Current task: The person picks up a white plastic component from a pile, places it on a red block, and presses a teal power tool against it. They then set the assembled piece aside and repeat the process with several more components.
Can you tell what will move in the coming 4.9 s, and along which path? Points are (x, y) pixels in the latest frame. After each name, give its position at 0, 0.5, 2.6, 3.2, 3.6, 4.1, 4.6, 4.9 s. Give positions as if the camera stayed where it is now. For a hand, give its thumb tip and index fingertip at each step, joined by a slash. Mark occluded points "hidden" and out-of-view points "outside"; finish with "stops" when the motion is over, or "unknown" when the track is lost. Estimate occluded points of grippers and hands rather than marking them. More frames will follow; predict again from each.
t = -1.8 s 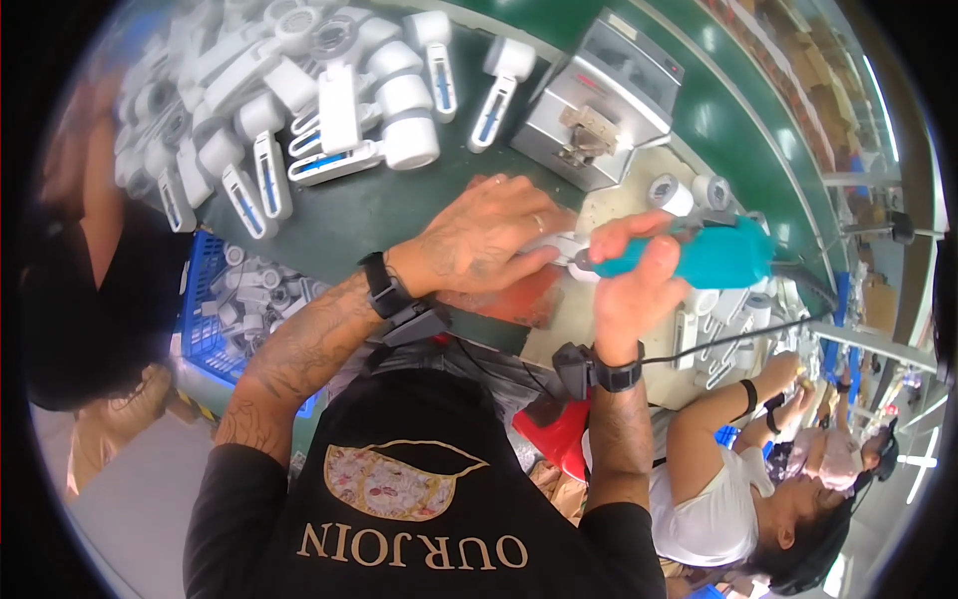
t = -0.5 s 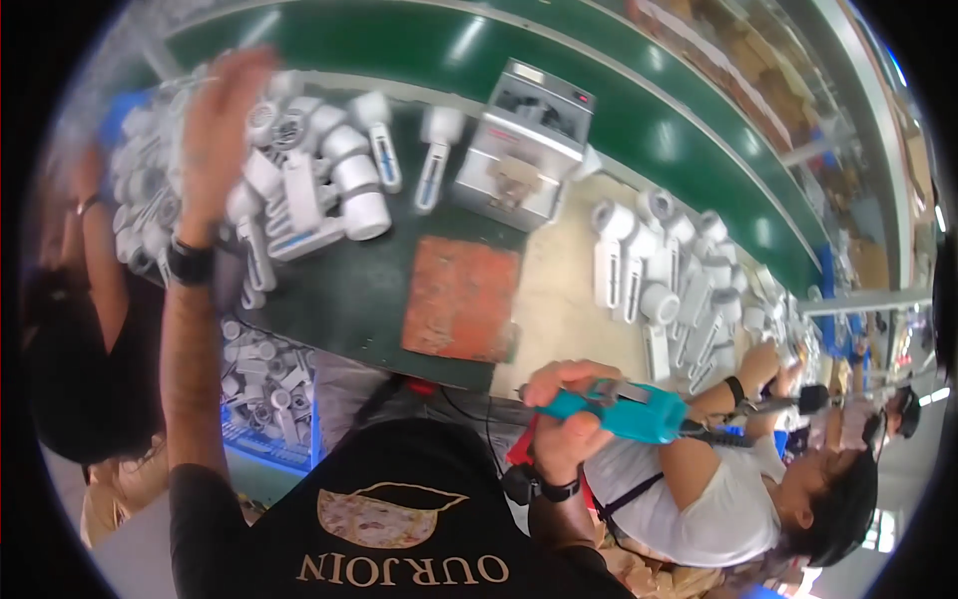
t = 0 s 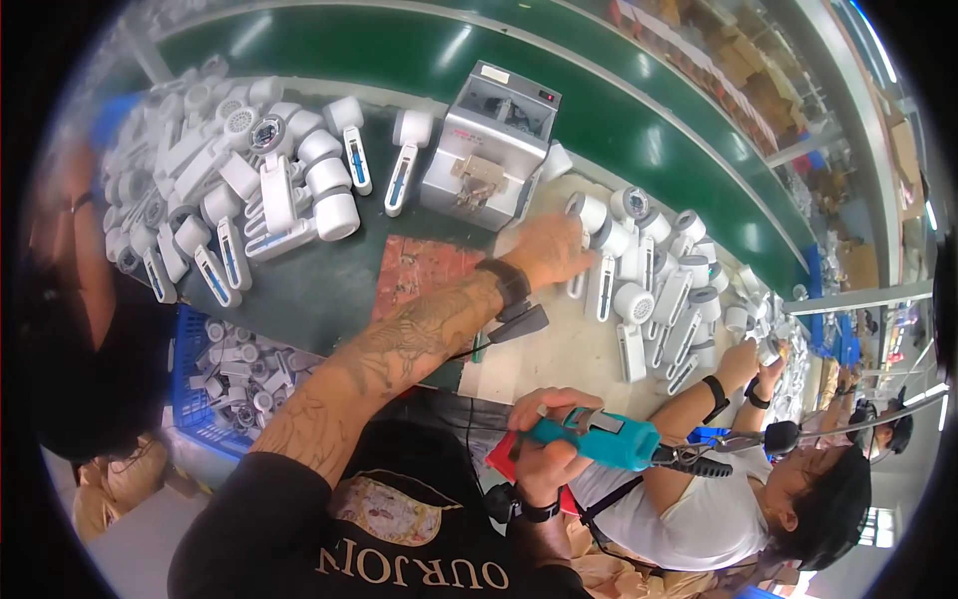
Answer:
teal electric screwdriver: (596, 437) (612, 359) (556, 137) (579, 257) (570, 266) (633, 318) (613, 384) (598, 400)
white plastic handheld fan: (581, 235) (483, 294) (464, 283) (473, 280) (472, 284) (462, 315) (144, 123) hidden
left hand: (592, 258)/(567, 240) (470, 303)/(472, 276) (466, 299)/(472, 261) (463, 296)/(469, 260) (465, 295)/(478, 262) (448, 329)/(464, 300) (148, 118)/(137, 122) (267, 82)/(261, 62)
right hand: (566, 457)/(554, 395) (617, 369)/(568, 316) (525, 113)/(510, 126) (551, 240)/(532, 229) (542, 259)/(528, 254) (649, 308)/(594, 272) (621, 393)/(575, 348) (572, 421)/(555, 360)

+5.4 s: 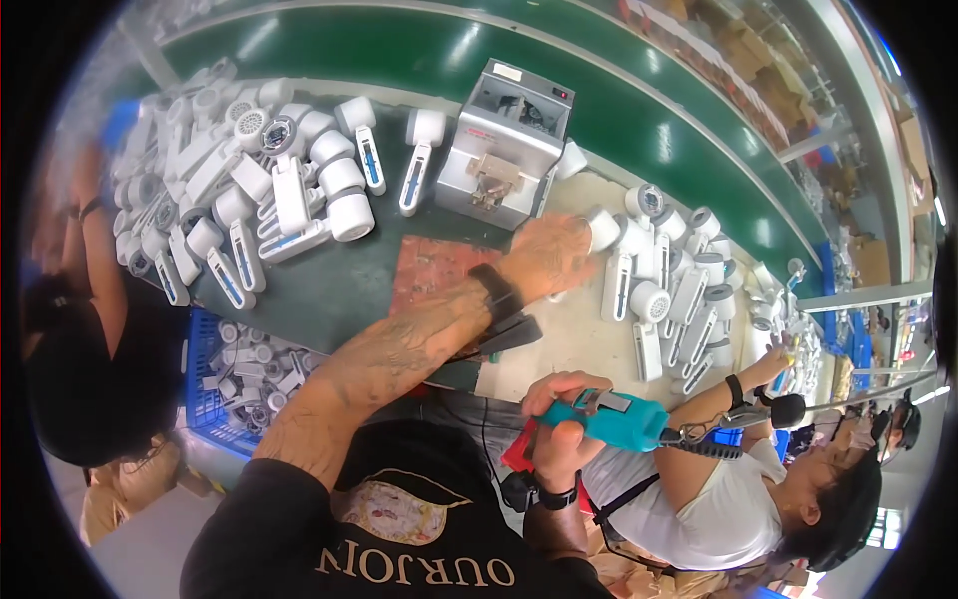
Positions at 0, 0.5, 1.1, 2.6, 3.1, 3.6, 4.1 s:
teal electric screwdriver: (606, 418) (620, 320) (579, 133) (588, 163) (570, 127) (598, 227) (584, 254)
white plastic handheld fan: (587, 243) (495, 292) (474, 290) (480, 279) (470, 276) (480, 281) (479, 280)
left hand: (592, 266)/(573, 245) (489, 310)/(497, 276) (484, 302)/(485, 268) (488, 295)/(487, 260) (477, 289)/(483, 259) (479, 290)/(494, 260) (480, 295)/(492, 262)
right hand: (569, 436)/(563, 380) (601, 318)/(589, 286) (549, 113)/(531, 119) (559, 140)/(533, 148) (535, 107)/(515, 126) (574, 203)/(545, 204) (552, 243)/(537, 244)

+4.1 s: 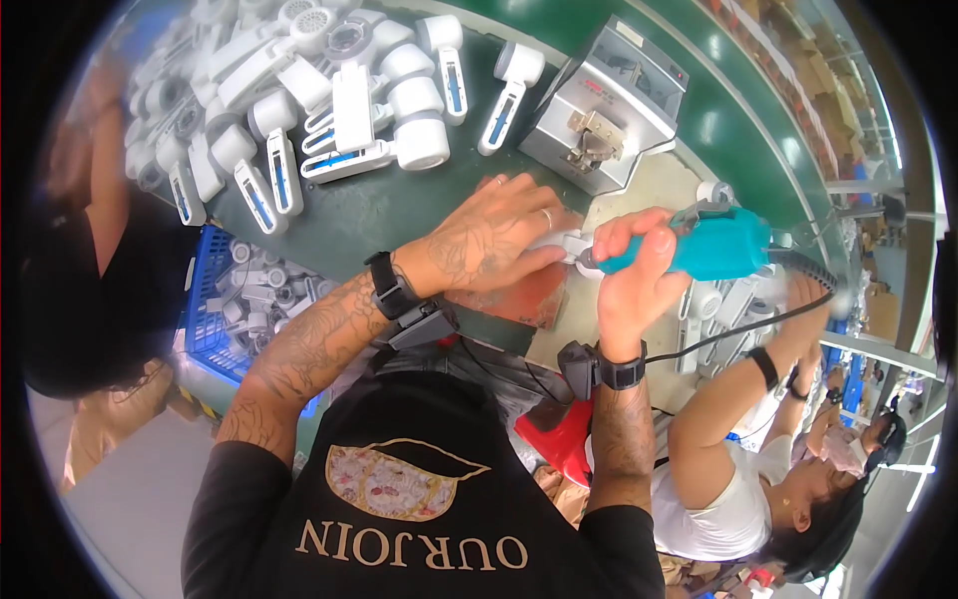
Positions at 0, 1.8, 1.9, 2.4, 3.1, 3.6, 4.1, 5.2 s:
teal electric screwdriver: (689, 249) (663, 425) (667, 424) (751, 325) (693, 140) (698, 215) (690, 197) (693, 246)
white plastic handheld fan: hidden (657, 212) (663, 221) (580, 241) (566, 244) stops
left hand: (552, 257)/(570, 225) (662, 246)/(652, 220) (655, 245)/(653, 215) (560, 232)/(561, 215) (555, 259)/(571, 219) (560, 260)/(573, 223) (559, 260)/(568, 222) (552, 254)/(564, 227)
right hand: (665, 230)/(637, 222) (630, 441)/(617, 369) (639, 444)/(622, 369) (766, 334)/(718, 269) (667, 108)/(635, 114) (680, 187)/(645, 184) (674, 169)/(638, 178) (680, 229)/(646, 213)

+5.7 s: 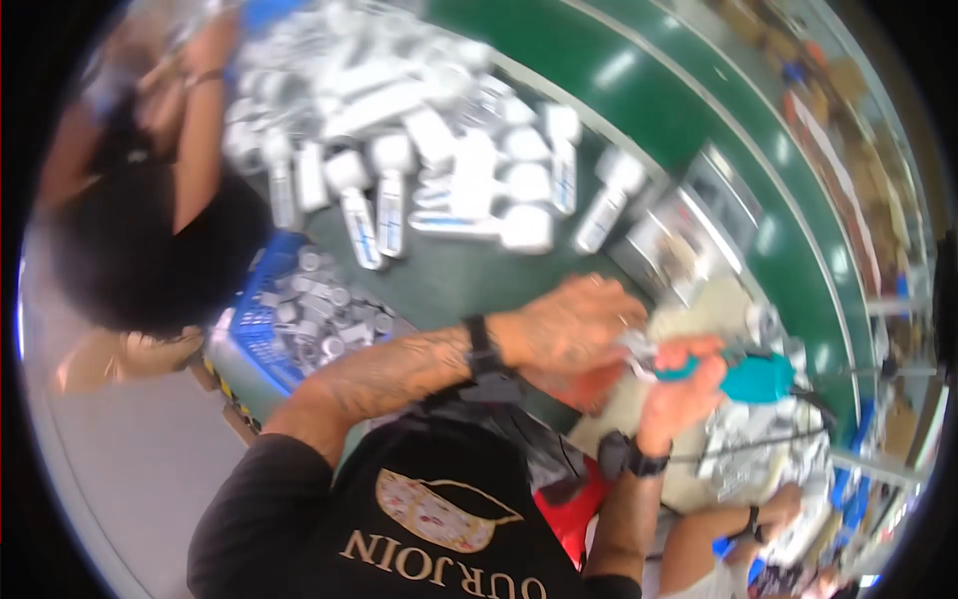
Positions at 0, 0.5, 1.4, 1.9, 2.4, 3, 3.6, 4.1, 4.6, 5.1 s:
teal electric screwdriver: (729, 374) (718, 472) (687, 524) (702, 498) (780, 316) (754, 326) (732, 348) (764, 281) (756, 351) (727, 377)
white plastic handheld fan: (632, 349) (365, 77) hidden hidden hidden hidden hidden hidden hidden hidden
white plastic handheld fan: hidden hidden (711, 349) (693, 362) (628, 356) stops
left hand: (616, 351)/(636, 329) (360, 107)/(353, 83) (703, 366)/(702, 340) (681, 372)/(681, 350) (615, 359)/(630, 334) (617, 365)/(631, 333) (616, 366)/(631, 331) (616, 359)/(635, 328) stops
right hand: (711, 355)/(695, 343) (739, 498)/(717, 443) (661, 535)/(656, 479) (682, 508)/(671, 453) (777, 295)/(748, 270) (745, 296)/(714, 282) (719, 330)/(695, 321) (754, 256)/(722, 245) (747, 322)/(716, 304) (712, 361)/(688, 340)

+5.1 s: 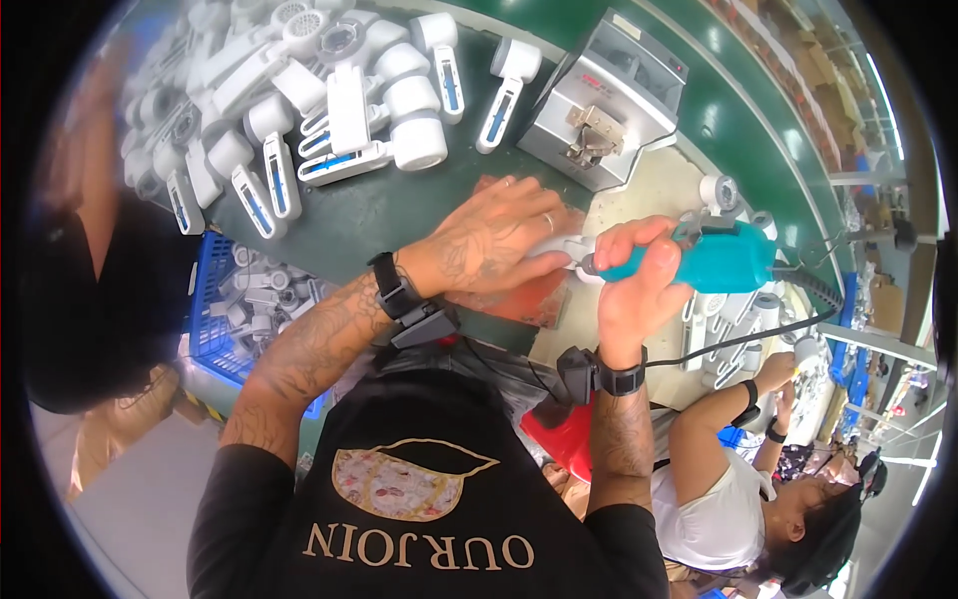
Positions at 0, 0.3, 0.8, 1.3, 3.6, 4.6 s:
teal electric screwdriver: (692, 259) (694, 271) (711, 381) (682, 380) (694, 287) (732, 162)
white plastic handheld fan: (567, 250) (570, 258) (257, 76) hidden hidden hidden
white plastic handheld fan: hidden hidden hidden hidden (553, 270) (568, 257)
left hand: (555, 258)/(573, 224) (559, 272)/(570, 233) (252, 112)/(241, 90) (284, 34)/(280, 6) (552, 282)/(554, 250) (561, 261)/(565, 229)
right hand: (667, 242)/(635, 224) (676, 251)/(644, 244) (759, 409)/(724, 346) (649, 369)/(633, 344) (697, 286)/(650, 219) (732, 129)/(683, 110)

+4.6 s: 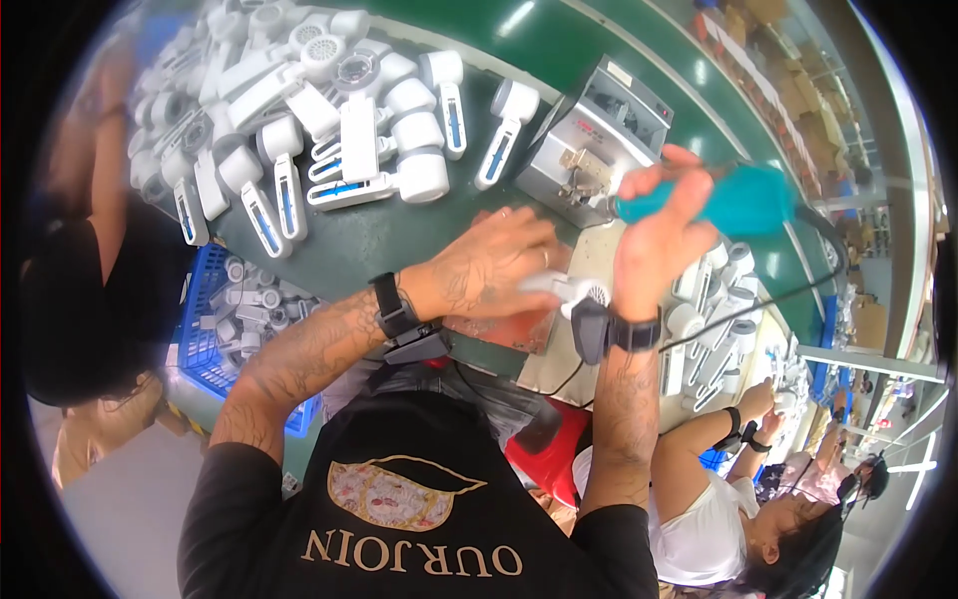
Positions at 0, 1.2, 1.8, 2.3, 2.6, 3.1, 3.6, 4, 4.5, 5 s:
teal electric screwdriver: (709, 202) (671, 247) (673, 164) (687, 280) (670, 286) (692, 318) (677, 396) (657, 434) (673, 423) (682, 315)
white plastic handheld fan: (560, 288) (558, 277) (551, 279) (558, 276) (556, 280) (561, 313) (115, 89) hidden hidden hidden
white plastic handheld fan: hidden hidden hidden hidden hidden hidden hidden (671, 283) (630, 295) (554, 295)
left hand: (552, 291)/(556, 262) (553, 293)/(553, 257) (541, 290)/(556, 259) (542, 288)/(552, 254) (543, 292)/(555, 258) (529, 323)/(543, 295) (123, 117)/(120, 97) (658, 285)/(644, 251) (614, 303)/(620, 276) (536, 305)/(559, 263)
right hand: (711, 173)/(669, 155) (647, 227)/(620, 232) (648, 134)/(622, 139) (672, 258)/(640, 242) (648, 269)/(621, 259) (697, 304)/(666, 277) (680, 405)/(637, 352) (635, 453)/(607, 392) (659, 435)/(634, 379) (680, 315)/(641, 256)

